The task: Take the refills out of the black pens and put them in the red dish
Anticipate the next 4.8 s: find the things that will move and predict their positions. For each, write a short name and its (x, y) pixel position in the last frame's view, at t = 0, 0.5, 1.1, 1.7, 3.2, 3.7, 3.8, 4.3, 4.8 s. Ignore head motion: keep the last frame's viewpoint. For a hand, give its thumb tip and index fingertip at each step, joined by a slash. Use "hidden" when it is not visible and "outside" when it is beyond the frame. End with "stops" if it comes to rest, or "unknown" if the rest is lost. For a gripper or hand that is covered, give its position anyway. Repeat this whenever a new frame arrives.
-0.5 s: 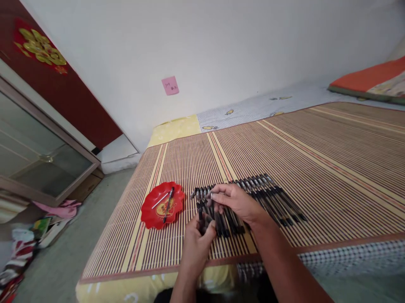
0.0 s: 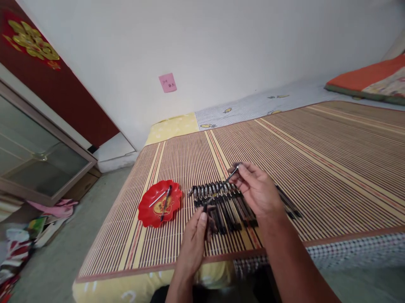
black pen: (204, 215) (204, 216) (205, 217) (209, 222) (211, 225) (212, 223) (212, 223) (212, 223) (206, 217)
pen refill with metal tip: (225, 183) (224, 184) (226, 185) (213, 195) hidden hidden hidden hidden hidden
right hand: (238, 165)/(235, 166) (236, 167)/(234, 167) (236, 168)/(233, 167) (213, 192)/(208, 192) (213, 203)/(211, 202) (213, 203)/(210, 200) (213, 201)/(206, 200) (212, 201)/(208, 202) (206, 199)/(209, 202)

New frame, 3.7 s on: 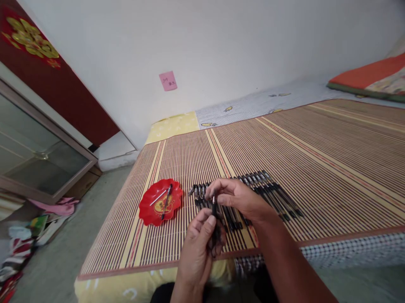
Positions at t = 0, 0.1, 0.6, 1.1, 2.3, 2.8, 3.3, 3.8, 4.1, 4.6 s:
black pen: (213, 222) (213, 222) (213, 222) (207, 215) (144, 217) (153, 216) (186, 211) (197, 212) (200, 214) (204, 211)
pen cap: (191, 191) (191, 191) (191, 191) (191, 191) (188, 192) (188, 175) (217, 184) (213, 194) (212, 193) (207, 195)
left hand: (216, 215)/(213, 214) (215, 215)/(212, 213) (216, 215)/(212, 214) (213, 212)/(209, 215) (144, 208)/(145, 209) (153, 206)/(156, 206) (190, 208)/(194, 207) (203, 213)/(206, 208) stops
right hand: (214, 201)/(211, 199) (214, 200)/(207, 199) (213, 199)/(209, 200) (207, 198)/(210, 201) (191, 188)/(190, 186) (191, 178)/(190, 177) (220, 186)/(220, 180) (217, 193)/(214, 190) (215, 195)/(211, 189) (212, 193)/(204, 181)

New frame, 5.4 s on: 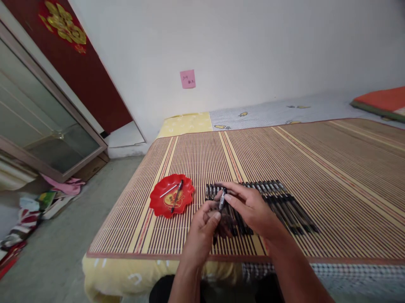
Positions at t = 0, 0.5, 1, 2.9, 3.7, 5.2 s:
black pen: (219, 211) (172, 197) (175, 190) hidden (182, 192) (182, 192)
pen cap: (223, 197) (173, 181) (179, 184) hidden (186, 181) (186, 181)
black pen: hidden hidden hidden (218, 211) (208, 208) (211, 205)
left hand: (223, 211)/(223, 204) (178, 190)/(178, 194) (176, 189)/(176, 192) unknown
right hand: (226, 195)/(215, 183) (231, 185)/(226, 176) (234, 185)/(228, 181) (239, 182)/(233, 180) (240, 182)/(233, 178) (246, 179)/(239, 176)

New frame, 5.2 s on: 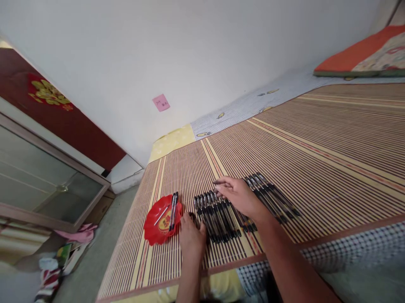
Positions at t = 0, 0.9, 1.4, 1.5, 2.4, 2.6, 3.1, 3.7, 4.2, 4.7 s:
black pen: (195, 221) (193, 227) (191, 228) (189, 229) (161, 238) (160, 238) (167, 237) (178, 233) (175, 238) (176, 240)
left hand: (199, 221)/(193, 215) (194, 234)/(192, 236) (193, 233)/(192, 233) (192, 234)/(191, 233) (177, 233)/(180, 235) (174, 232)/(179, 237) (182, 234)/(184, 232) (191, 233)/(193, 232) (191, 234)/(195, 232) (191, 234)/(197, 233)
right hand: (216, 187)/(213, 185) (217, 187)/(213, 184) (214, 193)/(211, 191) (213, 196)/(210, 195) (199, 214)/(200, 218) (198, 215)/(198, 220) (194, 215)/(190, 215) (192, 215)/(190, 212) (190, 221)/(189, 216) (190, 225)/(192, 219)

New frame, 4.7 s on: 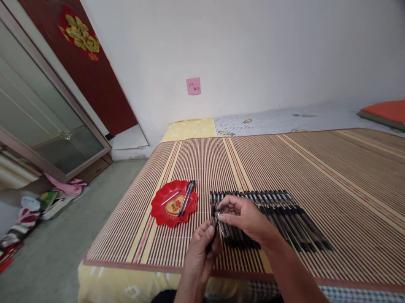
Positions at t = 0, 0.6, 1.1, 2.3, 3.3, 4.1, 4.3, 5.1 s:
black pen: (212, 229) (213, 230) (218, 230) (222, 232) stops
pen refill with metal tip: (216, 216) (222, 212) (243, 195) (244, 201) (221, 211) hidden hidden hidden
left hand: (214, 227)/(216, 228) (216, 223)/(218, 225) (221, 225)/(220, 215) (223, 232)/(224, 223) (216, 230)/(217, 223) (220, 230)/(215, 222) stops
right hand: (218, 218)/(219, 211) (224, 204)/(225, 204) (259, 181)/(259, 181) (254, 186)/(250, 182) (220, 212)/(222, 214) (223, 210)/(219, 208) stops

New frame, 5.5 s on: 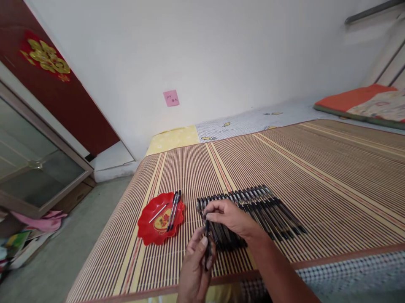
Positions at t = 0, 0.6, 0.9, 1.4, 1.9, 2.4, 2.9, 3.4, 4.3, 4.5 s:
black pen: (206, 241) (202, 229) (195, 206) (198, 203) (204, 207) (215, 214) (214, 221) (208, 220) (170, 210) hidden
pen cap: (199, 205) (199, 205) (199, 205) (201, 202) (216, 204) (224, 190) (217, 204) (212, 204) (171, 197) hidden
left hand: (206, 238)/(202, 228) (203, 230)/(199, 223) (197, 207)/(196, 203) (196, 207)/(195, 203) unknown
right hand: (206, 218)/(205, 216) (206, 210)/(205, 209) (219, 193)/(217, 195) (222, 190)/(222, 193) (218, 200)/(212, 199) (226, 187)/(223, 183) (218, 202)/(214, 197) (218, 200)/(214, 198) (221, 193)/(221, 194) (222, 193)/(221, 194)

